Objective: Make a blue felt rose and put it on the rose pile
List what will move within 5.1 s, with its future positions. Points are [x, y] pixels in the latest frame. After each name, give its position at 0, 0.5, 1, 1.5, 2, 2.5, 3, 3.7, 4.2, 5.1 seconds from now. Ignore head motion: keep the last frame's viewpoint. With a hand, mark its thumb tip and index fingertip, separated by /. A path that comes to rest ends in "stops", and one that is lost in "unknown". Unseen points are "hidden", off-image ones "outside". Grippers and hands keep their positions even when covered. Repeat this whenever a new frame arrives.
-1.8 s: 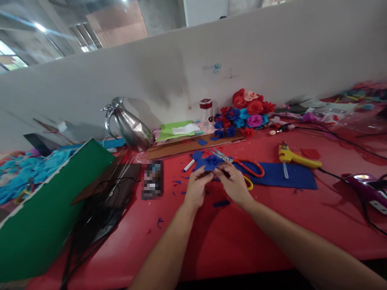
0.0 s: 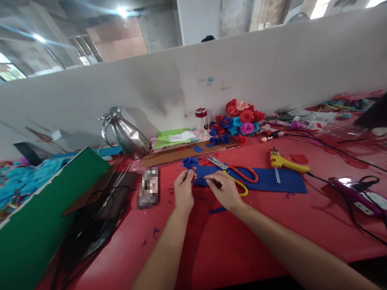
blue felt rose: [190, 163] [179, 164] [179, 162] [191, 163] [202, 160] [214, 161] [206, 161] [204, 165] [161, 159] [142, 172]
blue felt petal: [193, 163] [193, 163] [206, 164] [221, 166] [225, 163] [227, 159] [221, 159] [220, 166] stops
left hand: [194, 170]/[193, 174] [184, 167]/[184, 171] [183, 168]/[184, 173] [196, 169]/[194, 171] [210, 167]/[205, 170] [227, 170]/[220, 169] [222, 169]/[215, 169] [218, 172]/[214, 172] [170, 169]/[169, 169] [156, 180]/[138, 178]
right hand: [208, 179]/[203, 180] [209, 171]/[205, 172] [197, 162]/[192, 163] [221, 171]/[220, 161] [224, 167]/[220, 158] [222, 164]/[221, 159] [224, 167]/[220, 159] [219, 170]/[219, 167] [219, 167]/[225, 169] [219, 168]/[224, 170]

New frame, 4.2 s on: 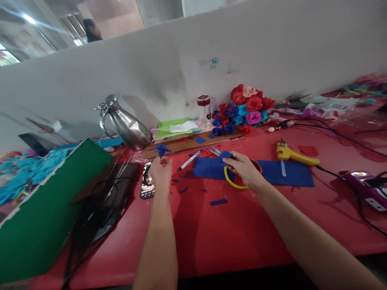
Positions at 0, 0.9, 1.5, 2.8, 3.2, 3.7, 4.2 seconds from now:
blue felt rose: [161, 151] [143, 163] [144, 164] [191, 158] stops
blue felt petal: [225, 157] [225, 158] [225, 157] [214, 160] stops
left hand: [171, 161]/[169, 161] [157, 171]/[139, 169] [157, 171]/[139, 169] [214, 161]/[207, 164] [214, 162]/[206, 165] [212, 164]/[206, 161] [210, 161]/[207, 164]
right hand: [221, 159]/[227, 161] [222, 160]/[227, 163] [222, 160]/[227, 163] [219, 163]/[219, 157] [215, 165]/[218, 165] [217, 164]/[218, 166] [219, 164]/[219, 165]

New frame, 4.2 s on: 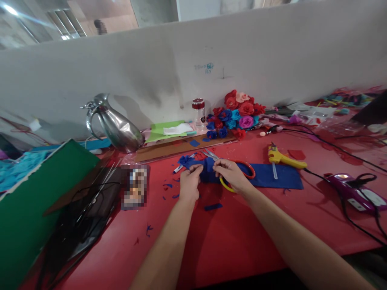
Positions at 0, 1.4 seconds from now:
blue felt rose: [186, 162] [194, 160]
left hand: [205, 164]/[201, 167] [216, 168]/[208, 168]
right hand: [213, 168]/[214, 168] [230, 157]/[226, 158]

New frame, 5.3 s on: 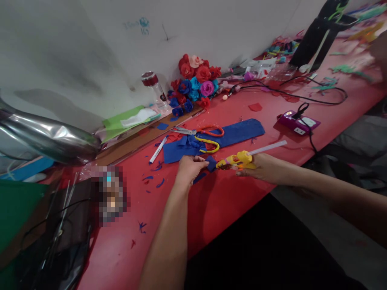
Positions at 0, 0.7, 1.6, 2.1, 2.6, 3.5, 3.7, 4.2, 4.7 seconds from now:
blue felt rose: [191, 143] [191, 144] [187, 143] [184, 142] [185, 141] [186, 138] [184, 138] [184, 141] [179, 139]
blue felt petal: [210, 163] [211, 163] [208, 157] [199, 148] [201, 146] [199, 131] [199, 128] [197, 124] [194, 127]
yellow hot glue gun: hidden [236, 163] [246, 120] [241, 118] stops
left hand: [209, 164]/[206, 164] [209, 164]/[206, 165] [208, 158]/[202, 159] [195, 152]/[194, 152] unknown

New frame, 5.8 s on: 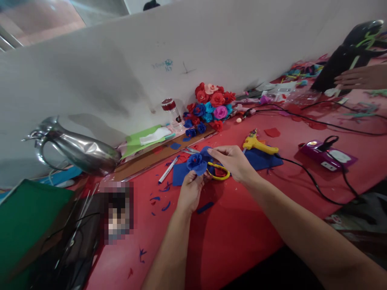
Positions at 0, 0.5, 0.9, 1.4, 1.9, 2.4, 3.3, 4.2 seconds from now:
blue felt rose: [197, 164] [193, 160] [188, 162] [193, 163] [193, 164] [194, 164] [193, 165] [187, 162]
left hand: [207, 171]/[206, 176] [202, 168]/[204, 169] [202, 169]/[202, 168] [202, 170]/[202, 169] [199, 171]/[200, 173] [199, 172]/[201, 174] [195, 177]/[199, 179] [198, 170]/[199, 167]
right hand: [207, 150]/[209, 161] [211, 145]/[217, 158] [209, 147]/[215, 159] [207, 148]/[213, 161] [203, 153]/[205, 165] [201, 156]/[203, 169] [199, 157]/[202, 169] [199, 168]/[196, 165]

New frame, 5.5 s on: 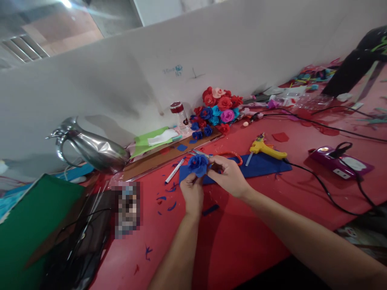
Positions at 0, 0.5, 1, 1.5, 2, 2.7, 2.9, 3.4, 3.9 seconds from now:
blue felt rose: [198, 164] [199, 164] [200, 163] [201, 161] [202, 161] [204, 159] [202, 160] [201, 163] [202, 164]
left hand: [205, 173]/[207, 174] [203, 173]/[207, 175] [206, 172]/[209, 172] [206, 171]/[202, 165] [203, 171]/[196, 163] [206, 170]/[202, 167] [203, 170]/[200, 167] [200, 170]/[196, 168] [203, 170]/[201, 169]

